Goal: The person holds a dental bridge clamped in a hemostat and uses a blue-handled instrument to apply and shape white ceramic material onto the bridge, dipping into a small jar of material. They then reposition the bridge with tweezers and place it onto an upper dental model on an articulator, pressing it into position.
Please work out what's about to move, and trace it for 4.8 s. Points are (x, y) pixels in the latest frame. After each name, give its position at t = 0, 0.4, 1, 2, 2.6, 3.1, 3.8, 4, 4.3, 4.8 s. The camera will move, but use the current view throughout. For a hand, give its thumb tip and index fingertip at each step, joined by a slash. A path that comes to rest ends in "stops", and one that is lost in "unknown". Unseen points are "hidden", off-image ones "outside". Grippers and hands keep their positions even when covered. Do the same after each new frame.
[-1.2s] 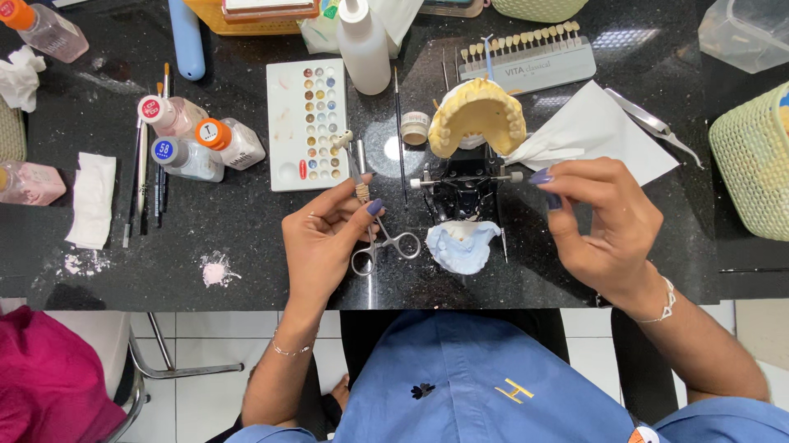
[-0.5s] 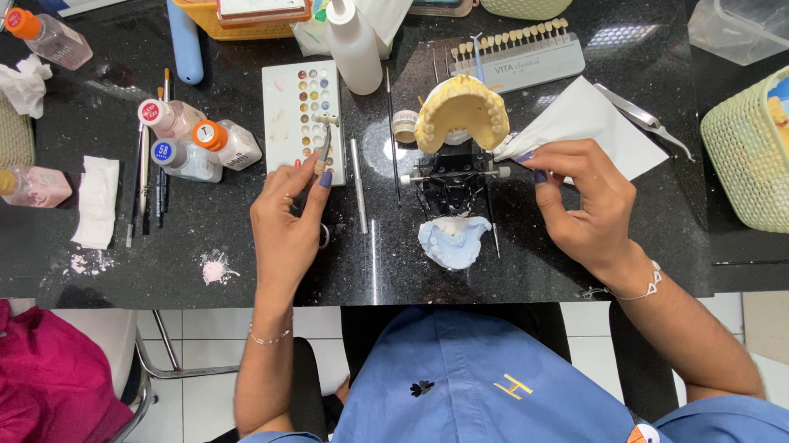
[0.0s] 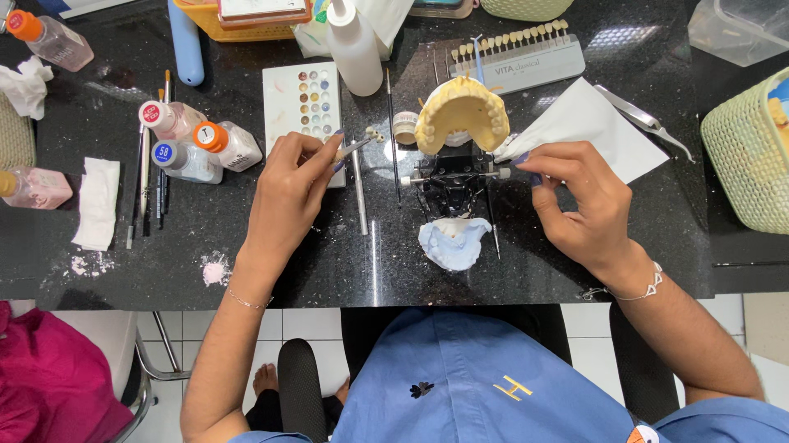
steel hemostat clamping a small dental bridge: (339, 154) (343, 149) (338, 150) (345, 150) (339, 128) (342, 124) (341, 126) (342, 126) (341, 126) (333, 128)
left hand: (334, 167)/(340, 135) (340, 157)/(340, 140) (340, 156)/(341, 140) (346, 160)/(346, 141) (339, 137)/(339, 121) (341, 135)/(342, 116) (343, 140)/(341, 114) (344, 140)/(341, 112) (327, 130)/(330, 104) (310, 169)/(293, 110)

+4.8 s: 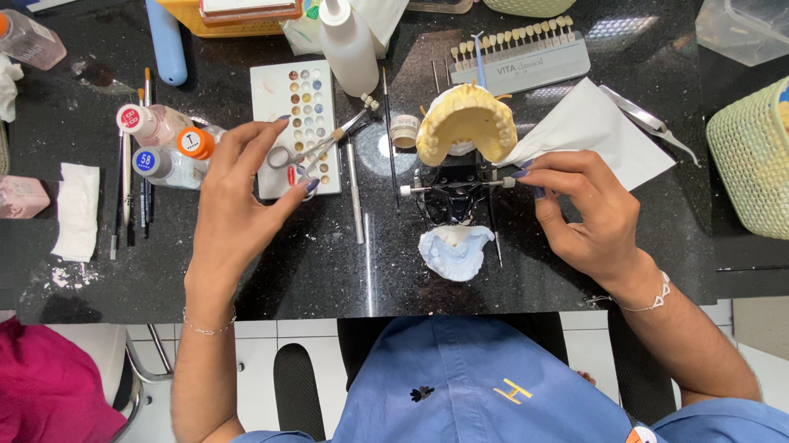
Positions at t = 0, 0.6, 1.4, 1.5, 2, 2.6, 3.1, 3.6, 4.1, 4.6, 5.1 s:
steel hemostat clamping a small dental bridge: (329, 140) (329, 140) (326, 142) (326, 142) (304, 124) stops
long ivory ceramic dental bridge: (465, 91) (465, 91) (465, 91) (465, 91) (465, 91) (466, 93) (459, 99) (448, 111) (464, 144) (465, 168) (462, 178)
left hand: (303, 186)/(283, 122) (307, 203)/(291, 132) (300, 203)/(290, 140) (300, 202)/(291, 140) (308, 198)/(293, 137) (449, 177)/(446, 43) (432, 159)/(477, 42) (423, 162)/(468, 54) (421, 161)/(468, 36) (416, 166)/(425, 114) (415, 173)/(416, 143)
right hand: (539, 188)/(533, 178) (538, 186)/(531, 176) (539, 183)/(533, 174) (539, 184)/(532, 174) (544, 174)/(537, 161) (472, 116)/(478, 84) (467, 94)/(476, 80) (464, 109)/(474, 79) (491, 142)/(505, 112) (506, 158)/(504, 117) (499, 177)/(488, 130)

